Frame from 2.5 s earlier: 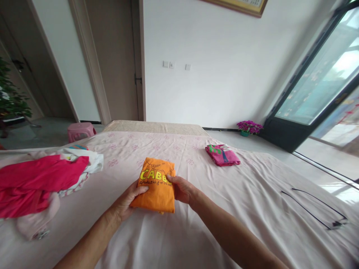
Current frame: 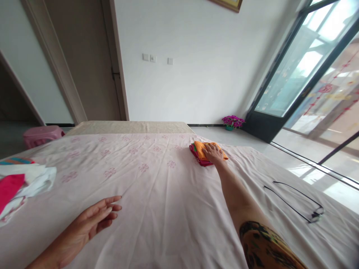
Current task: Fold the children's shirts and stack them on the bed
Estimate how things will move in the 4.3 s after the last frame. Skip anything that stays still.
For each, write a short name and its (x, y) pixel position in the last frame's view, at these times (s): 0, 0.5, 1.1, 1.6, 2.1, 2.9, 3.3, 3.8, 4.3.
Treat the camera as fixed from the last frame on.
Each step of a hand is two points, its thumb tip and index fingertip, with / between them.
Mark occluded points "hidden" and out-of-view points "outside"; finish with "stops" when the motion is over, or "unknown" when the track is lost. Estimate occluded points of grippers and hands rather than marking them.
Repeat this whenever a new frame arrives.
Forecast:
hot pink polka-dot cartoon shirt: (8, 189) (8, 189) (8, 189) (8, 189) hidden (6, 223) (82, 205) (93, 205) (104, 207)
left hand: (110, 206)/(118, 199) (110, 204)/(115, 199) (66, 200)/(72, 188) outside outside (100, 203)/(112, 190) (57, 198)/(52, 191) (83, 207)/(91, 198) (96, 207)/(98, 199)
right hand: (203, 149)/(205, 145) (204, 150)/(205, 146) (164, 189)/(162, 178) (164, 190)/(162, 180) stops

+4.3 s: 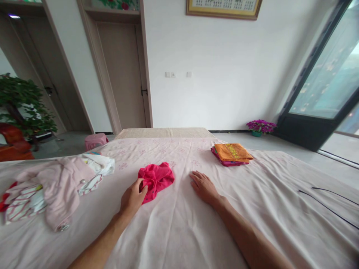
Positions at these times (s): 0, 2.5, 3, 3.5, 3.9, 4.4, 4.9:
hot pink polka-dot cartoon shirt: (156, 179) (152, 173) (149, 172) (154, 138) (163, 156) (164, 171) (164, 178)
left hand: (146, 185)/(145, 181) (113, 129)/(116, 130) (107, 132)/(110, 133) (110, 111)/(112, 112) (120, 162)/(123, 154) (126, 194)/(130, 192) (106, 212)/(111, 214)
right hand: (193, 182)/(189, 176) (183, 160)/(184, 157) (193, 162)/(194, 161) (205, 114)/(203, 114) (213, 156)/(208, 155) (217, 181)/(211, 183) (220, 189)/(214, 191)

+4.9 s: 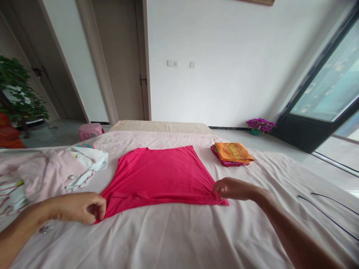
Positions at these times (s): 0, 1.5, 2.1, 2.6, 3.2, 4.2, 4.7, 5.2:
left hand: (94, 214)/(100, 216) (126, 158)/(128, 155) (136, 157)/(134, 157) (132, 145)/(132, 145) (142, 164)/(141, 156) (120, 185)/(124, 177) (119, 195)/(120, 195) (118, 199)/(119, 198)
right hand: (220, 192)/(213, 194) (194, 164)/(196, 158) (194, 164)/(195, 158) unknown

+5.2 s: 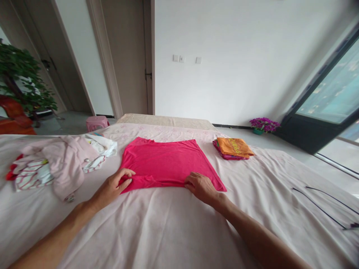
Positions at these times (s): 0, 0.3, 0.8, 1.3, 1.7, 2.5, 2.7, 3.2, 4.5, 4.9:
left hand: (131, 179)/(131, 179) (131, 199)/(136, 195) (131, 213)/(137, 210) (152, 193)/(154, 198) (141, 176)/(141, 177) (146, 161)/(142, 153) (146, 164)/(142, 155) (141, 169)/(139, 158) (141, 170)/(142, 159) (130, 178)/(134, 166)
right hand: (187, 184)/(187, 185) (184, 188)/(184, 188) (187, 189)/(186, 190) (186, 189)/(182, 190) (183, 194)/(178, 197) (169, 176)/(167, 168) (175, 175)/(177, 163) (203, 171)/(207, 163) (189, 171)/(190, 161) (197, 168)/(200, 160)

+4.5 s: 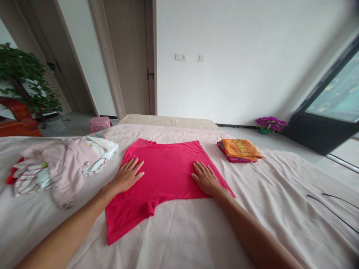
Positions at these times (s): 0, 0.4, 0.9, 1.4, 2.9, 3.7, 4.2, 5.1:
left hand: (142, 174)/(143, 162) (130, 183)/(135, 170) (105, 232)/(121, 214) (110, 207)/(119, 207) (115, 187)/(119, 178) (127, 169)/(132, 163) (131, 183)/(138, 181) (129, 182)/(135, 175)
right hand: (192, 175)/(193, 164) (201, 172)/(203, 162) (210, 183)/(208, 184) (221, 189)/(218, 192) (223, 190)/(216, 191) (214, 178)/(212, 177) (212, 172)/(210, 172) (156, 168)/(155, 169)

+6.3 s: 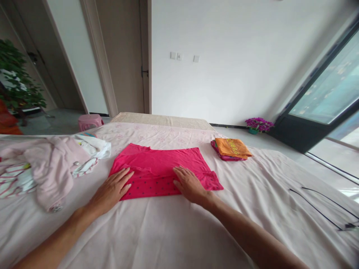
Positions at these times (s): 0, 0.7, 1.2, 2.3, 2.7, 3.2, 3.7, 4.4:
left hand: (130, 185)/(134, 173) (117, 177)/(122, 168) (120, 177)/(123, 170) (132, 184)/(138, 175) (133, 184)/(136, 171) (121, 155)/(118, 152) unknown
right hand: (176, 181)/(173, 170) (204, 169)/(203, 168) (204, 167)/(203, 165) (183, 178)/(181, 165) (197, 172)/(194, 163) (192, 155)/(190, 151) (192, 151)/(189, 151) (203, 169)/(198, 170)

